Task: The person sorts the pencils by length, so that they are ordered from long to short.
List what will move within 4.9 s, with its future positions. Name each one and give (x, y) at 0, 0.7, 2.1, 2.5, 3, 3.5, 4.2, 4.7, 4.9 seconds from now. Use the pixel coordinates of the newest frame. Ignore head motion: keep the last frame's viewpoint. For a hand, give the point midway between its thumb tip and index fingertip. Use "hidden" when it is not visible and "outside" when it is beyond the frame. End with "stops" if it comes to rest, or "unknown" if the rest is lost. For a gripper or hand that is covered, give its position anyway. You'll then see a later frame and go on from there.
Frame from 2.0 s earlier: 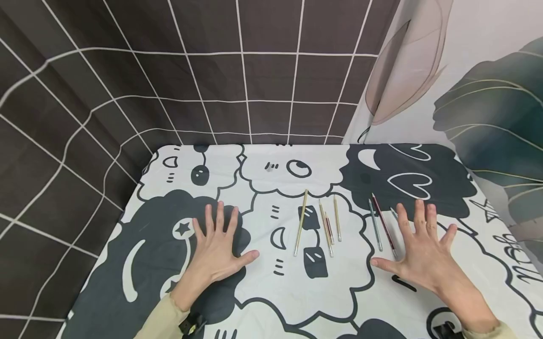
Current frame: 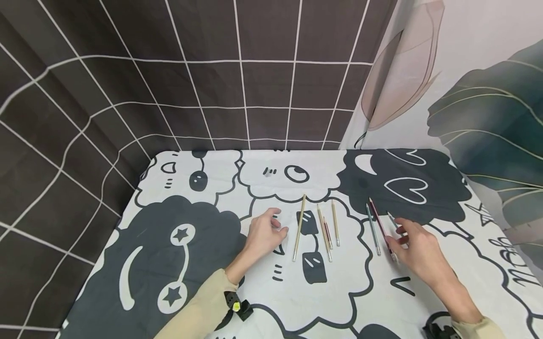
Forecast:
left hand: (287, 221) (298, 219) (304, 223) (304, 224) (302, 224) stops
right hand: (398, 233) (396, 231) (392, 230) stops

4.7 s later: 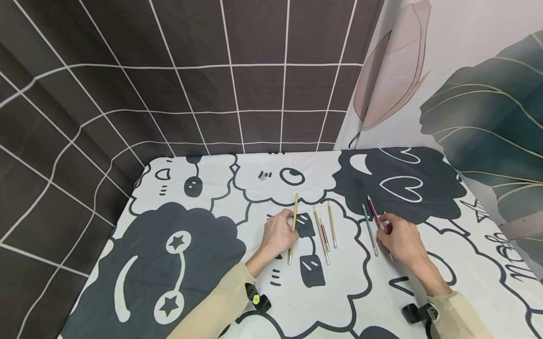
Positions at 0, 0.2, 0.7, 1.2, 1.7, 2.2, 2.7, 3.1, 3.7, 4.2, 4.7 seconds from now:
long yellow pencil: (293, 229) (292, 228) (285, 228) (279, 228) (271, 228) (263, 229) (252, 230) (246, 230) stops
long red pencil: (380, 228) (379, 227) (371, 227) (358, 226) (338, 226) (321, 228) (309, 232) (297, 233) (277, 236) (263, 234) (258, 231)
left hand: (298, 224) (296, 224) (289, 223) (282, 223) (275, 224) (266, 225) (254, 225) (248, 226) stops
right hand: (387, 228) (386, 227) (377, 225) (364, 223) (344, 222) (327, 225) (312, 228) (301, 229) (282, 232) (267, 231) (261, 229)

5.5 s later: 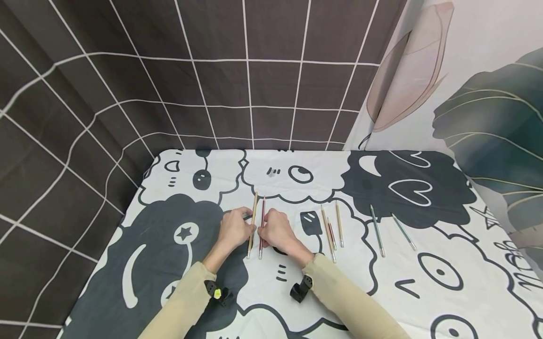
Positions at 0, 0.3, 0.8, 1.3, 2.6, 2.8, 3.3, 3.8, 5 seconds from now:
left hand: (257, 220) (257, 220) (257, 221) (257, 221) (267, 216) (271, 218) (284, 223) (292, 225) (310, 227)
right hand: (265, 227) (265, 227) (265, 227) (264, 227) (277, 223) (281, 223) (293, 220) (309, 221) (349, 221)

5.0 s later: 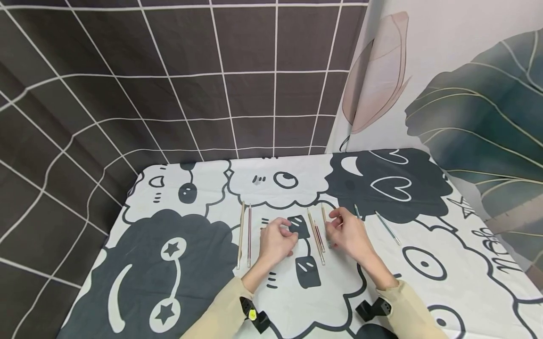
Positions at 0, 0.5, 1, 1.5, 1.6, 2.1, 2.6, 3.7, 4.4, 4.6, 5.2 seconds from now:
left hand: (297, 231) (306, 231) (313, 232) (317, 233) (317, 233) (319, 234) (321, 235) (317, 234) stops
right hand: (334, 221) (341, 221) (348, 220) (357, 218) (359, 218) (368, 220) (369, 221) (369, 224) stops

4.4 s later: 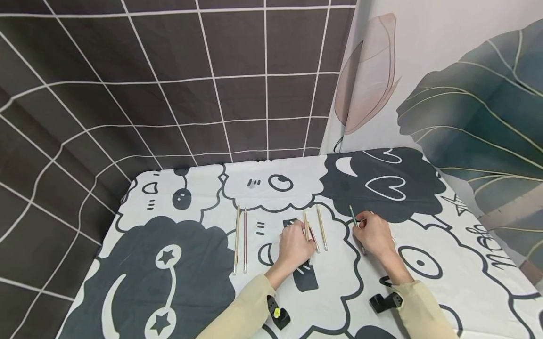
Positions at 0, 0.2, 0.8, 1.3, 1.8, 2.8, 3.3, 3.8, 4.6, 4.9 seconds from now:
medium yellow pencil: (308, 239) (308, 239) (307, 237) (304, 235) (296, 235) (280, 235) (268, 233) (262, 234) (255, 237) (255, 238)
longer green pencil: (357, 231) (357, 231) (358, 230) (353, 229) (346, 231) (325, 231) (319, 231) (311, 233) (296, 233) (287, 237)
left hand: (311, 236) (311, 237) (311, 237) (307, 235) (301, 234) (282, 234) (272, 232) (265, 233) (259, 236) (258, 237)
right hand: (362, 226) (363, 226) (364, 228) (360, 226) (352, 224) (332, 223) (324, 224) (316, 223) (301, 228) (292, 231)

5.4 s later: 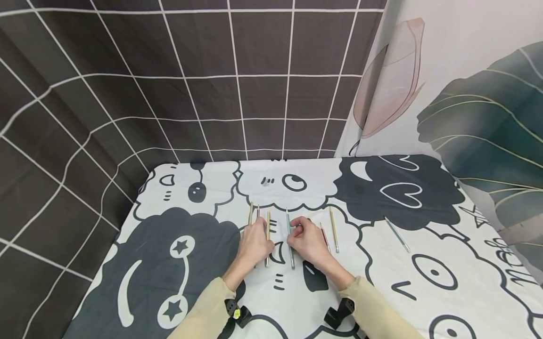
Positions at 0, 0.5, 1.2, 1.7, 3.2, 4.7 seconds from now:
longer green pencil: (290, 239) (285, 239) (281, 241) (279, 241) stops
left hand: (270, 238) (270, 241) (270, 240) (270, 240) (272, 240) (298, 233)
right hand: (295, 234) (291, 234) (286, 235) (284, 237) (282, 236) (310, 229)

